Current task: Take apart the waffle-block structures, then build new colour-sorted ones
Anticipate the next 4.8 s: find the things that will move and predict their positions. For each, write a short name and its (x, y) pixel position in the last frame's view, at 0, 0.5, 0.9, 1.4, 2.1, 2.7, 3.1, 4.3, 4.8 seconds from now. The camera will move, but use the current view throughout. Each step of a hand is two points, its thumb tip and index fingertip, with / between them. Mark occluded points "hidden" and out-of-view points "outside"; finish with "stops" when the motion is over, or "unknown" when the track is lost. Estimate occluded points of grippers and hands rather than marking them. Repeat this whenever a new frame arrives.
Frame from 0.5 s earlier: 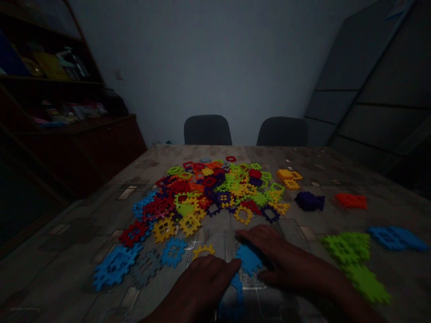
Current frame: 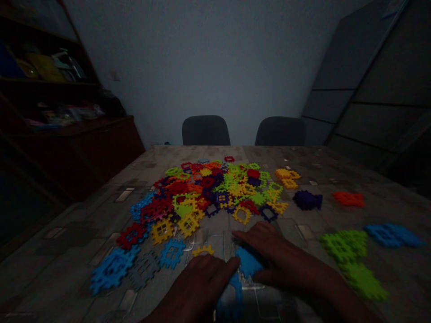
solid blue waffle block: (248, 262) (248, 262) (250, 256) (252, 255) (253, 254) (254, 255) (253, 256) (257, 254) (370, 264)
blue arch waffle block: (231, 297) (230, 298) (226, 287) (229, 289) (229, 293) (230, 296) (230, 293) hidden hidden
left hand: (220, 316)/(239, 260) (221, 317)/(240, 261) (228, 310)/(231, 256) (217, 309)/(240, 259) (214, 311)/(242, 267) outside/(244, 264) (221, 315)/(244, 262) unknown
right hand: (260, 280)/(233, 236) (262, 281)/(234, 237) (263, 278)/(239, 226) (264, 273)/(239, 233) (260, 268)/(243, 229) (263, 276)/(241, 235) (265, 277)/(242, 235) (273, 272)/(246, 222) (390, 287)/(353, 232)

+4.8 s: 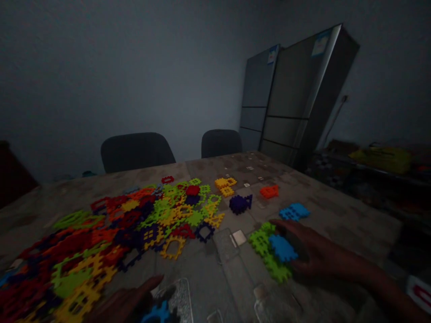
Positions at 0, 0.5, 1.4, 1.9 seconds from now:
solid blue waffle block: (283, 249) (306, 209) (300, 209) (300, 208)
blue arch waffle block: hidden (240, 236) (282, 210) (311, 236)
right hand: (295, 264)/(271, 224) (313, 216)/(296, 190) (312, 217)/(288, 191) (311, 218)/(289, 192)

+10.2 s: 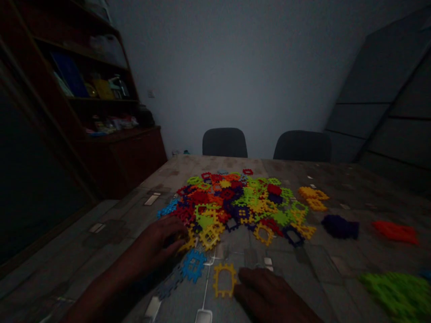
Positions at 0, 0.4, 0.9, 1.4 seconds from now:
yellow arch waffle block: (224, 280) (238, 253) (241, 251) (244, 249)
blue window waffle block: (194, 265) (209, 270) (211, 290) (213, 283)
left hand: (185, 240)/(189, 240) (200, 289)/(214, 266) (196, 288)/(209, 278) (141, 255)/(149, 244)
right hand: (243, 302)/(233, 289) (250, 270)/(238, 252) (253, 267)/(243, 253) (224, 303)/(216, 292)

